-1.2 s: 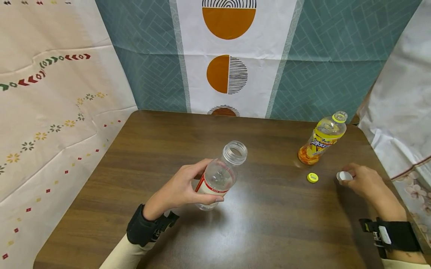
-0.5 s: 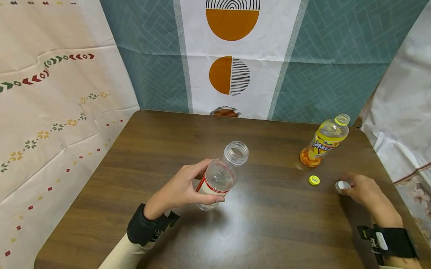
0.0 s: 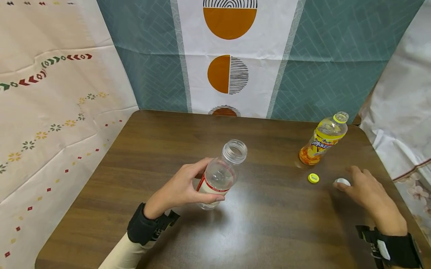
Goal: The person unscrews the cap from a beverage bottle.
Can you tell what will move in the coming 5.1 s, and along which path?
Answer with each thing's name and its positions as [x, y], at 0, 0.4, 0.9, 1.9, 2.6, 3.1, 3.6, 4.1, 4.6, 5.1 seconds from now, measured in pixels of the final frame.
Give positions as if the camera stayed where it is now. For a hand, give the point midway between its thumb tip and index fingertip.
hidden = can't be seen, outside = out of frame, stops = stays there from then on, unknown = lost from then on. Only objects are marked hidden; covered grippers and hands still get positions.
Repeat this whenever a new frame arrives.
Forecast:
clear plastic bottle with white and red label: [220, 176] [219, 177] [223, 180] [229, 184] [235, 185] [273, 178] [330, 174] [358, 175] [371, 168] [363, 154]
left hand: [221, 185] [220, 185] [225, 187] [232, 191] [236, 193] [230, 183] [228, 179] [228, 177] stops
right hand: [341, 178] [334, 169] [306, 159] [239, 172] [240, 175] [284, 168] [346, 164] [376, 162] [391, 155] [381, 141]

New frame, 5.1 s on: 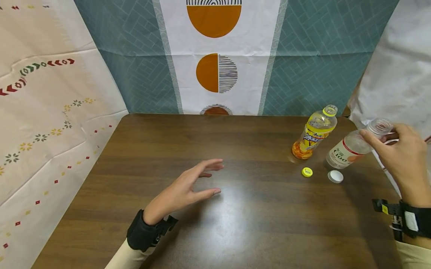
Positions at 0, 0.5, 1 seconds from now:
clear plastic bottle with white and red label: [354, 146] [345, 141] [343, 142]
right hand: [370, 133] [360, 129] [357, 130]

